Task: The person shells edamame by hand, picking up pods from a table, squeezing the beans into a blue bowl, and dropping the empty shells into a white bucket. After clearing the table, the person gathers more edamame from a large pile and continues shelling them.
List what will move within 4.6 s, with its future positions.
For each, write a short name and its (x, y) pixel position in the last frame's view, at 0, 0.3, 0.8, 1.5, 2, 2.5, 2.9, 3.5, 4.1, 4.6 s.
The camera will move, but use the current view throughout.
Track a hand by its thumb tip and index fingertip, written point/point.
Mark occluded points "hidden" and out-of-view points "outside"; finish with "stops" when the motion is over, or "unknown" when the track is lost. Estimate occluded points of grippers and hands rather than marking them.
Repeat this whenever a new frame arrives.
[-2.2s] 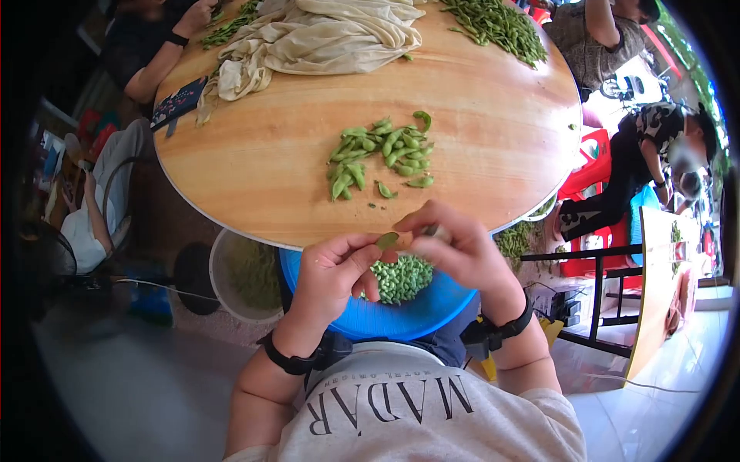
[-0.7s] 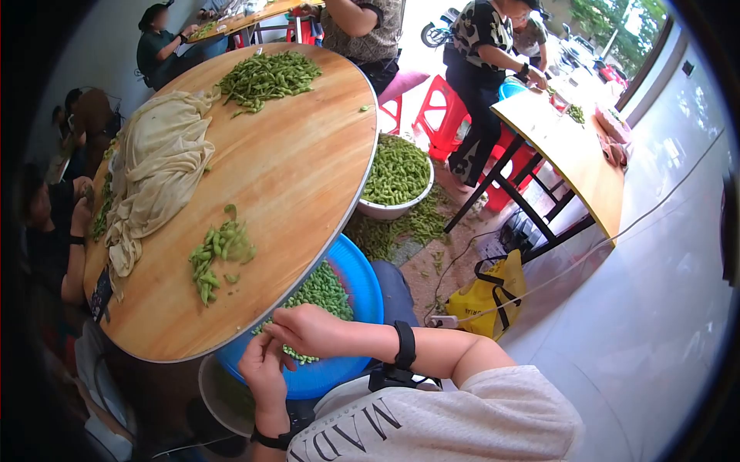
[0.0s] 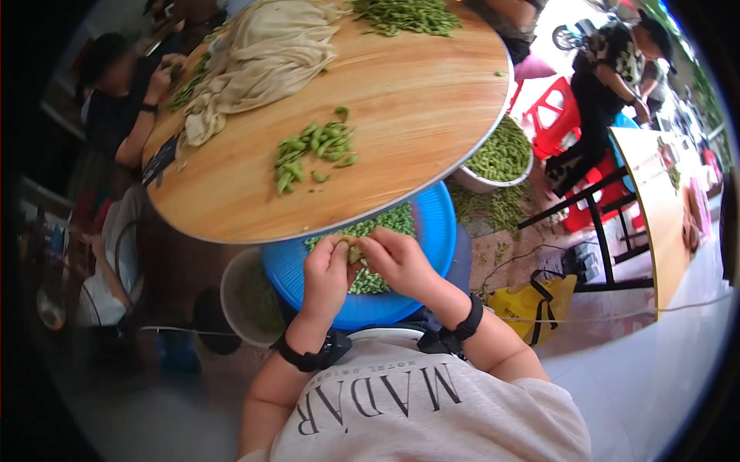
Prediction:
green edamame pod: (354, 252) (361, 249) (331, 261) (329, 262) (336, 270) (264, 282) hidden hidden hidden hidden
green edamame pod: hidden hidden hidden hidden hidden hidden hidden (359, 220) (350, 243) (342, 243)
left hand: (344, 240)/(356, 240) (351, 257)/(356, 259) (342, 267)/(344, 269) (336, 266)/(331, 265) (335, 271)/(333, 280) (273, 285)/(270, 285) (252, 288)/(248, 275) (344, 249)/(345, 240) (346, 250)/(342, 240) (345, 248)/(344, 249)
right hand: (364, 242)/(370, 256) (368, 228)/(377, 254) (348, 260)/(350, 262) (340, 261)/(346, 266) (342, 272)/(345, 257) (370, 252)/(366, 241) (363, 164)/(364, 157) (375, 212)/(371, 224) (353, 221)/(349, 249) (350, 231)/(355, 242)

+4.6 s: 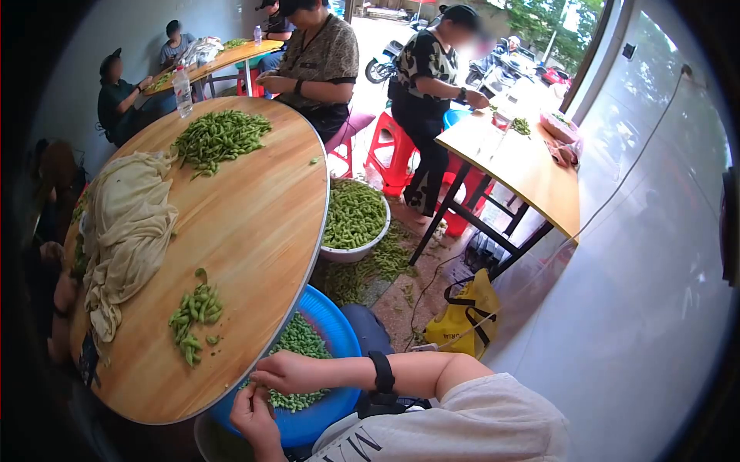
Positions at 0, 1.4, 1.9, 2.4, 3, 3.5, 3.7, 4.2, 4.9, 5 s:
green edamame pod: hidden (192, 341) (210, 382) (248, 386) (255, 388) (270, 398) (274, 396) (266, 405) (243, 423) (219, 439)
left hand: (261, 387)/(261, 388) (212, 430)/(210, 425) (219, 389)/(223, 384) (253, 393)/(244, 390) (268, 388)/(264, 387) (265, 393)/(271, 398) (270, 396)/(263, 391) (272, 407)/(261, 400) (238, 429)/(235, 424) (216, 444)/(215, 439)
right hand: (253, 376)/(264, 380) (194, 346)/(196, 337) (222, 386)/(210, 374) (241, 370)/(255, 389) (260, 381)/(273, 382) (278, 401)/(288, 394) (284, 395)/(292, 385) (293, 393)/(293, 380) (281, 398)/(269, 396) (266, 391)/(255, 389)

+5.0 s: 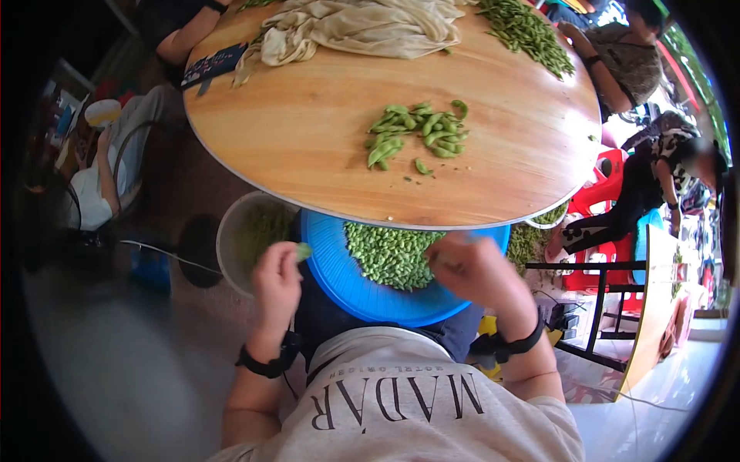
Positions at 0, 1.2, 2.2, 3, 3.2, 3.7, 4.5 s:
green edamame pod: hidden (447, 253) (253, 250) hidden hidden hidden hidden
green edamame pod: hidden hidden hidden (442, 246) (466, 256) (445, 260) (447, 282)
left hand: (292, 253)/(296, 248) (436, 269)/(439, 250) (253, 257)/(242, 233) (425, 244)/(427, 240) (449, 269)/(450, 253) (433, 268)/(435, 262) (436, 262)/(440, 264)
right hand: (439, 268)/(430, 256) (479, 234)/(455, 251) (404, 159)/(398, 147) (470, 268)/(466, 252) (491, 241)/(466, 266) (468, 259)/(453, 264) (469, 291)/(469, 292)

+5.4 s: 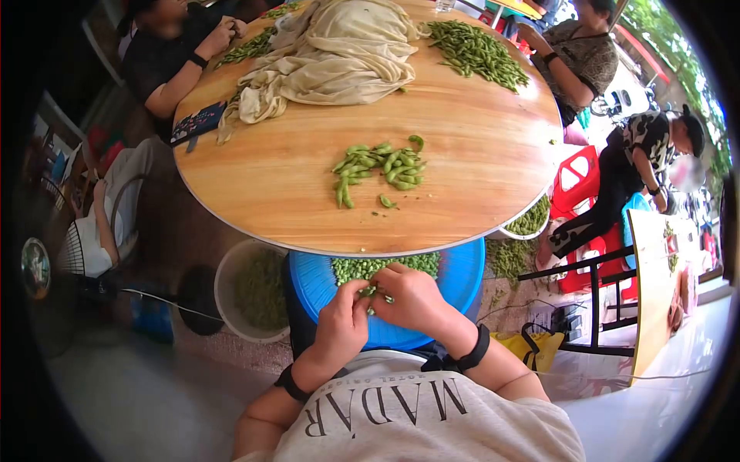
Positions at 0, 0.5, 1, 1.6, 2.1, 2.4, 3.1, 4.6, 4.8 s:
green edamame pod: hidden (364, 193) (389, 256) (422, 274) (419, 280) (400, 303) (381, 301) hidden hidden
left hand: (363, 299)/(366, 289) (260, 278)/(258, 265) (382, 269)/(383, 254) (418, 284)/(422, 276) (409, 277)/(410, 286) (388, 293)/(393, 299) (375, 304)/(373, 292) (267, 256)/(264, 249) (303, 233)/(305, 222)
right hand: (378, 298)/(377, 283) (363, 197)/(366, 191) (409, 234)/(409, 238) (435, 262)/(423, 273) (429, 290)/(438, 289) (415, 313)/(422, 309) (398, 296)/(401, 284) (342, 193)/(359, 186) (341, 182)/(352, 175)

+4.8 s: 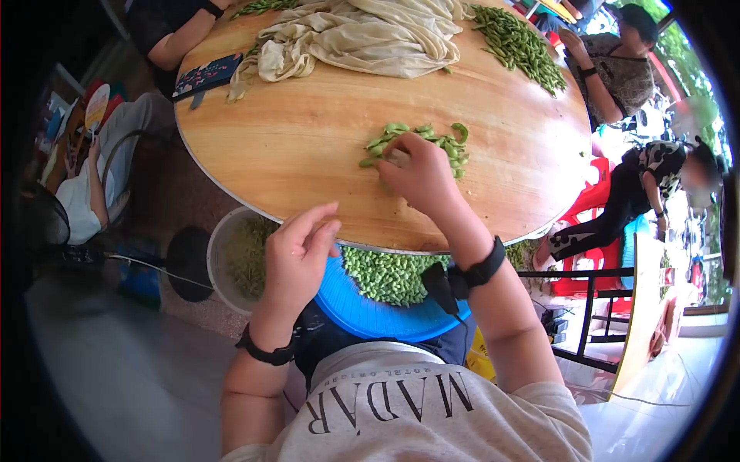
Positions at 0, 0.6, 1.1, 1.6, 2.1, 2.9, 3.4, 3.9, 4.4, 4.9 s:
green edamame pod: (392, 161) (440, 264) (459, 283) (446, 287) (428, 293) (427, 293) (419, 288) (311, 270) hidden hidden
left hand: (335, 224)/(337, 210) (433, 277)/(435, 259) (447, 291)/(454, 281) (441, 293)/(442, 286) (422, 285)/(419, 291) (411, 292)/(416, 298) (414, 292)/(415, 293) (306, 279)/(304, 272) (358, 316)/(355, 304) (383, 307)/(385, 298)
right hand: (381, 166)/(393, 159) (460, 250)/(436, 275) (471, 270)/(453, 288) (456, 280)/(447, 296) (438, 289)/(431, 302) (433, 302)/(436, 298) (440, 301)/(434, 295) (427, 301)/(425, 293) (461, 286)/(462, 278) (454, 176)/(458, 173)

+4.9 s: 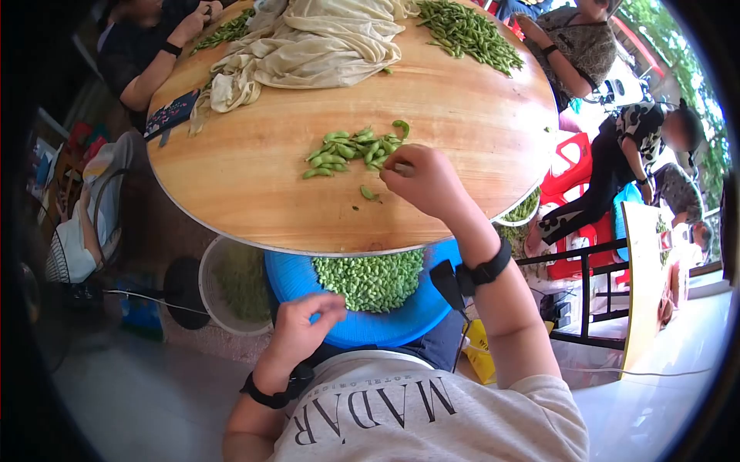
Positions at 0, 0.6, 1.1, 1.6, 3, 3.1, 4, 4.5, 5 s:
green edamame pod: (390, 167) (389, 258) (388, 284) (376, 299) hidden hidden hidden hidden hidden
green edamame pod: hidden hidden hidden hidden (382, 261) (379, 264) (383, 283) (389, 287) (385, 293)
left hand: (338, 311)/(340, 302) (387, 269)/(385, 255) (388, 293)/(392, 283) (371, 299)/(378, 294) (380, 277)/(375, 258) (380, 283)/(373, 266) (380, 297)/(377, 288) (384, 299)/(384, 292) (383, 296)/(383, 298)
right hand: (389, 173)/(394, 169) (409, 245)/(393, 266) (396, 275)/(389, 289) (375, 306)/(390, 299) (403, 240)/(405, 252) (396, 253)/(394, 273) (398, 263)/(387, 286) (400, 270)/(395, 293) (399, 288)/(400, 291)

